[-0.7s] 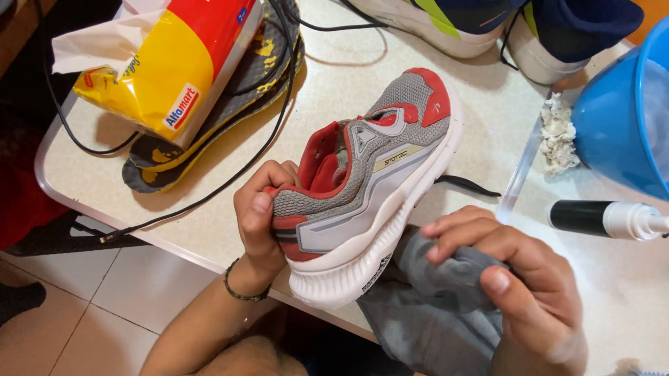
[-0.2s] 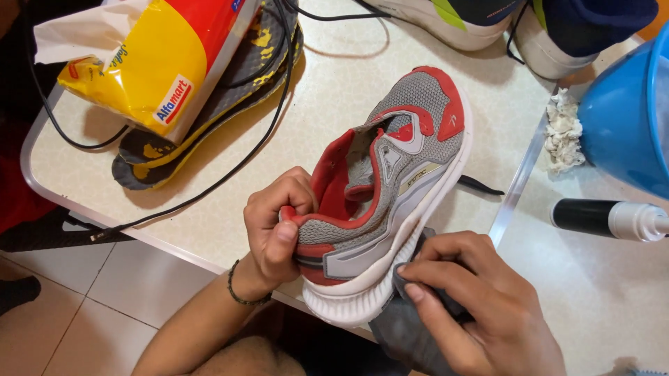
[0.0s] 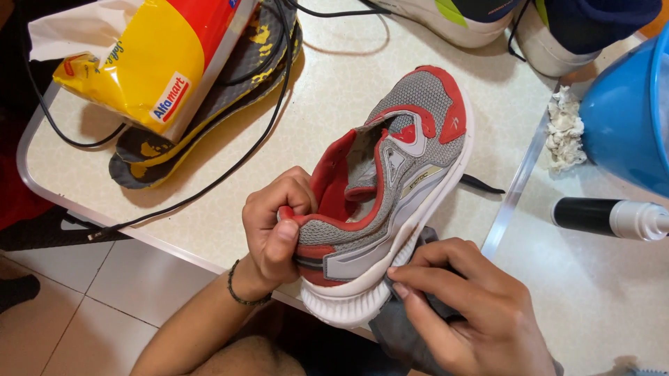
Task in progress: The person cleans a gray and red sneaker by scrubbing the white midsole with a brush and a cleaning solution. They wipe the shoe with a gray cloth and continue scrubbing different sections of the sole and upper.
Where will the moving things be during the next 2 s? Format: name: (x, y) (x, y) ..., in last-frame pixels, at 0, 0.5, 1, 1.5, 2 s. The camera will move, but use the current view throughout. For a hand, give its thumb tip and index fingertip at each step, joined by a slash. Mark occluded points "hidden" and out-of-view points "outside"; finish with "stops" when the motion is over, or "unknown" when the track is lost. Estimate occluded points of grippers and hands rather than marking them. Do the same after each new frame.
gray cloth: (410, 319) (434, 310) (432, 304) (432, 303) (437, 300)
left hand: (294, 219)/(297, 227) (305, 235)/(304, 238) stops
right hand: (405, 287)/(395, 276) (424, 261)/(451, 248) (402, 289)/(429, 275) (402, 296)/(423, 281) (405, 283)/(435, 278)

